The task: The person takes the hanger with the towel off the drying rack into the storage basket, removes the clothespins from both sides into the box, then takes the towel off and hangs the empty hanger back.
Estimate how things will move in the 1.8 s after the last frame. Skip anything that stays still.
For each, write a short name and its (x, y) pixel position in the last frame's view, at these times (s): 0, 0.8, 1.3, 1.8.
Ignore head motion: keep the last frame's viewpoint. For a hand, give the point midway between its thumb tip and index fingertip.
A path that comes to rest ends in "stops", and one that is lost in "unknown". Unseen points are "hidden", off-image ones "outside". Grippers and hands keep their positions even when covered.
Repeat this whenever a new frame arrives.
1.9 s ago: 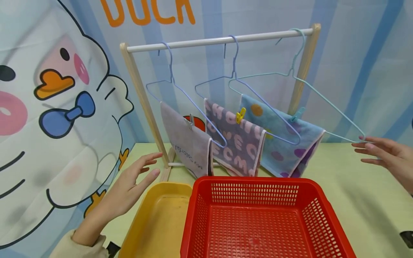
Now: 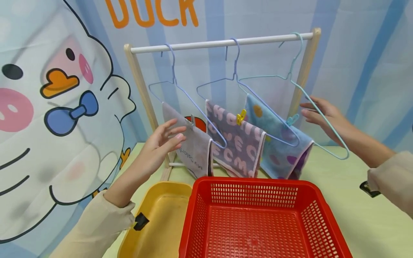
gray towel with rabbit drawing: (192, 145) (192, 145) (200, 155) (189, 148)
left hand: (182, 128) (196, 114) (190, 117) (178, 117)
right hand: (297, 106) (285, 100) (284, 99) (282, 102)

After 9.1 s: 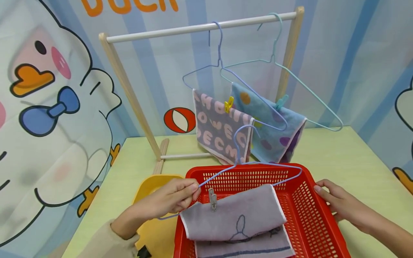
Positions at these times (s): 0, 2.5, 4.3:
blue wire hanger: (237, 164) (232, 169) (231, 171)
gray towel with rabbit drawing: (236, 223) (244, 225) (244, 225)
gray clothespin: (213, 199) (222, 213) (221, 209)
left hand: (196, 190) (205, 187) (226, 208)

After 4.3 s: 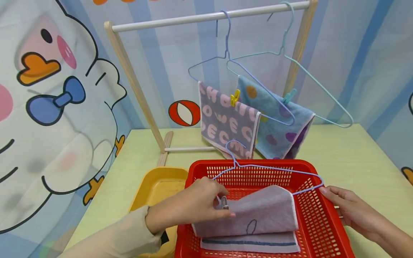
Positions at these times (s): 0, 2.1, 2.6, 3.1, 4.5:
gray clothespin: (225, 204) (173, 178) (163, 180) (160, 190) (166, 219)
left hand: (229, 202) (178, 176) (170, 181) (167, 193) (178, 181)

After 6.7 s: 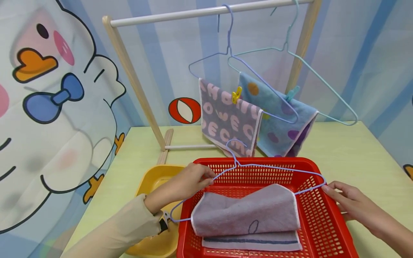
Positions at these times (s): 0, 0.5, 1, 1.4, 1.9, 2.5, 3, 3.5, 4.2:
gray towel with rabbit drawing: (247, 218) (247, 218) (247, 218) (246, 219) (246, 219) (246, 218) (246, 216) (246, 212) (255, 203)
right hand: (314, 188) (315, 183) (281, 190) (262, 200) (262, 202) (262, 197) (263, 191) (266, 182) (279, 161)

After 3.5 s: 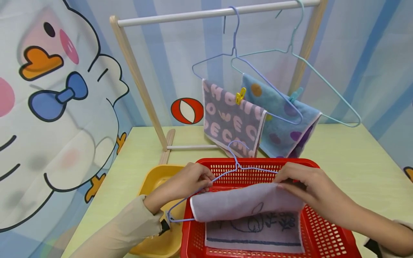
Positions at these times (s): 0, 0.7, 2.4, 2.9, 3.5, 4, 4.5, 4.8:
blue wire hanger: (238, 168) (237, 167) (235, 165) (233, 161) (232, 157) (231, 155) stops
gray towel with rabbit drawing: (250, 211) (259, 203) hidden hidden (302, 213) (298, 199) (289, 181) (280, 194)
left hand: (212, 179) (211, 178) (207, 176) (207, 175) (205, 171) (205, 168) stops
right hand: (270, 182) (284, 161) unknown

